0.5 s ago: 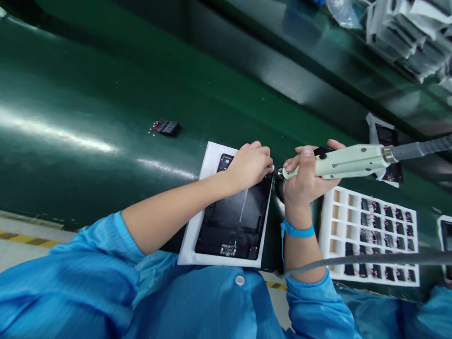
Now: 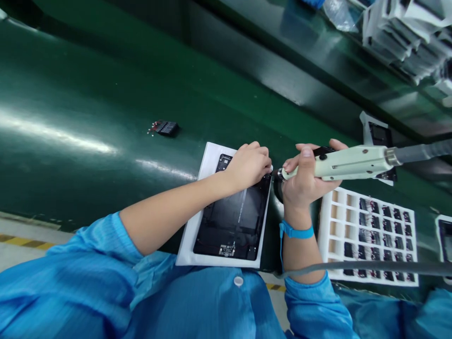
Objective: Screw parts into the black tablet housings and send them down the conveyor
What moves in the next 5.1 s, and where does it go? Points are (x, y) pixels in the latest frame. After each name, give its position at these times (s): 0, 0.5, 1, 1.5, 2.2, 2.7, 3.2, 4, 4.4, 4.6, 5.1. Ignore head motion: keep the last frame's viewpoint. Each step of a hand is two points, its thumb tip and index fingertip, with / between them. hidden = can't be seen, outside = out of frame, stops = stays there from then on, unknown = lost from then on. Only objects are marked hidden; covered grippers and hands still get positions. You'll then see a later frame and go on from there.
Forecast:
pale green electric screwdriver: (347, 164) (337, 160) (389, 178) (371, 171) (394, 178) (335, 161) (326, 160) (356, 205) (335, 199) stops
black tablet housing on white sheet: (232, 210) (232, 210) (232, 210) (232, 210) (232, 210) (232, 210) (232, 210) (232, 215) (228, 209) (229, 209) (207, 25)
left hand: (269, 167)/(265, 170) (270, 166)/(265, 170) (269, 167)/(266, 170) (269, 167)/(266, 170) (268, 166)/(264, 171) (265, 165)/(263, 172) (266, 164)/(263, 170) (205, 217)/(195, 207) (203, 199)/(187, 202) (218, 199)/(209, 184) (190, 20)/outside
right hand: (305, 149)/(326, 144) (300, 145)/(316, 144) (346, 157)/(370, 154) (338, 156)/(360, 154) (349, 156)/(375, 154) (299, 146)/(321, 143) (292, 145)/(311, 143) (333, 184)/(333, 182) (313, 184)/(314, 179) (317, 186)/(318, 181) (312, 184)/(326, 176)

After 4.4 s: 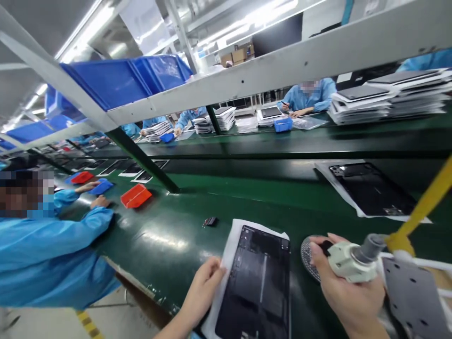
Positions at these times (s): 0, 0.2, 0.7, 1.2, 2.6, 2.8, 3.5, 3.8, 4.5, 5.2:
pale green electric screwdriver: (350, 261) (341, 258) (340, 256) (323, 249) (424, 270) (394, 256) (384, 255) (372, 250) (385, 257) (356, 249)
black tablet housing on white sheet: (256, 284) (249, 279) (227, 173) (213, 176) stops
black tablet housing on white sheet: (371, 188) (371, 188) (371, 188) (352, 184) (270, 289) (270, 301) (271, 296) stops
small black wired module: hidden hidden hidden hidden hidden (211, 221) (215, 221) (278, 241) hidden hidden
left hand: (233, 271)/(225, 278) (239, 267)/(237, 257) (222, 172)/(217, 167) (319, 178)/(310, 185) (243, 309)/(260, 279) (237, 300)/(243, 286) (213, 223)/(213, 223) (283, 237)/(282, 243) (292, 241)/(290, 242) (295, 240)/(292, 243)
right hand: (310, 244)/(322, 240) (308, 244)/(317, 241) (309, 244)/(315, 234) (311, 247)/(310, 235) (357, 241)/(383, 237) (338, 237)/(357, 233) (332, 239)/(348, 234) (331, 239)/(344, 233) (333, 237)/(358, 230) (317, 234)/(337, 233)

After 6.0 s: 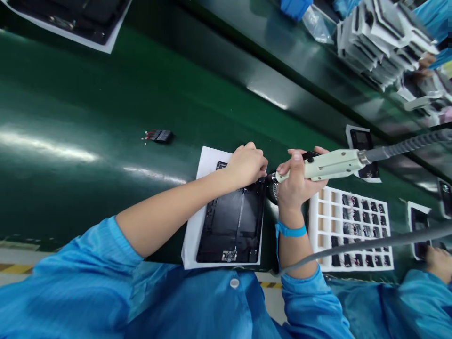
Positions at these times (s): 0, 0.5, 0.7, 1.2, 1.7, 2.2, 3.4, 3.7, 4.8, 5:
pale green electric screwdriver: (328, 165) (320, 167) (367, 188) (355, 201) (379, 206) (326, 164) (329, 171) (327, 171) (318, 168) (301, 163)
right hand: (297, 152)/(312, 151) (294, 152)/(308, 150) (325, 170)/(344, 169) (327, 184)/(346, 185) (339, 183)/(362, 184) (295, 153)/(311, 149) (299, 157)/(315, 152) (299, 156)/(315, 149) (292, 153)/(307, 150) (283, 152)/(292, 150)

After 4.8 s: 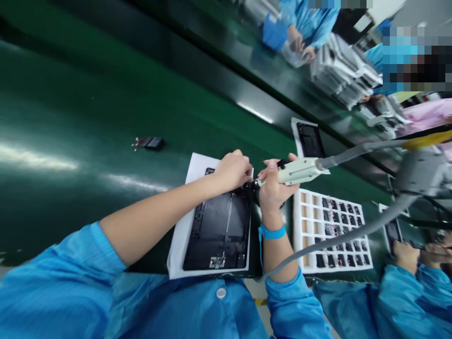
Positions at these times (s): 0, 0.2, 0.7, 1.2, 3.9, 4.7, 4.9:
pale green electric screwdriver: (297, 172) (283, 169) (302, 189) (293, 190) (304, 197) stops
black tablet housing on white sheet: (219, 222) (219, 222) (219, 222) (221, 203) (195, 57) stops
small black wired module: hidden hidden hidden (154, 140) (153, 149) (243, 174) (246, 174)
right hand: (274, 159)/(287, 156) (266, 159)/(275, 157) (294, 178)/(289, 178) (281, 185)/(285, 180) (281, 187)/(287, 184) (285, 185)/(293, 181) (283, 189)/(290, 186)

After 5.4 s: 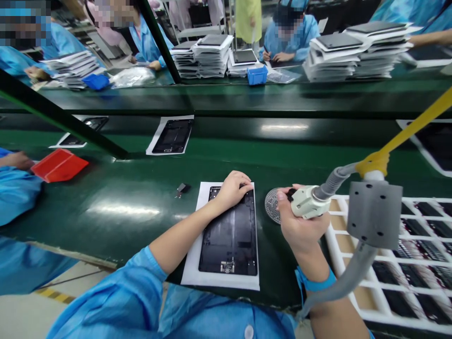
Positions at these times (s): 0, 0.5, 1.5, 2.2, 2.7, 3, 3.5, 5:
pale green electric screwdriver: (308, 202) (323, 196) (304, 182) (279, 162) (269, 165) (271, 164) (314, 178) (265, 166)
right hand: (277, 194)/(291, 189) (288, 186)/(309, 178) (277, 174)/(296, 169) (255, 159)/(271, 151) (247, 162)/(263, 157) (250, 163)/(266, 157) (287, 172)/(304, 167) (243, 165)/(259, 158)

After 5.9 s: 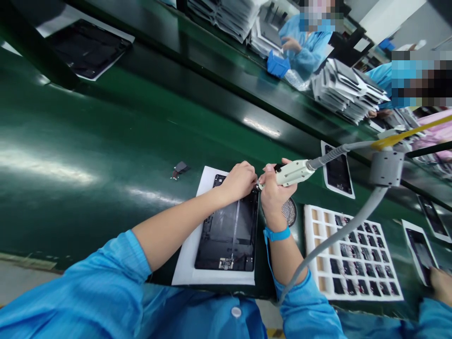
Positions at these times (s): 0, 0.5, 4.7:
pale green electric screwdriver: (290, 173) (305, 177) (292, 177)
right hand: (268, 164)/(282, 161) (284, 167)/(297, 165) (313, 183)/(272, 168)

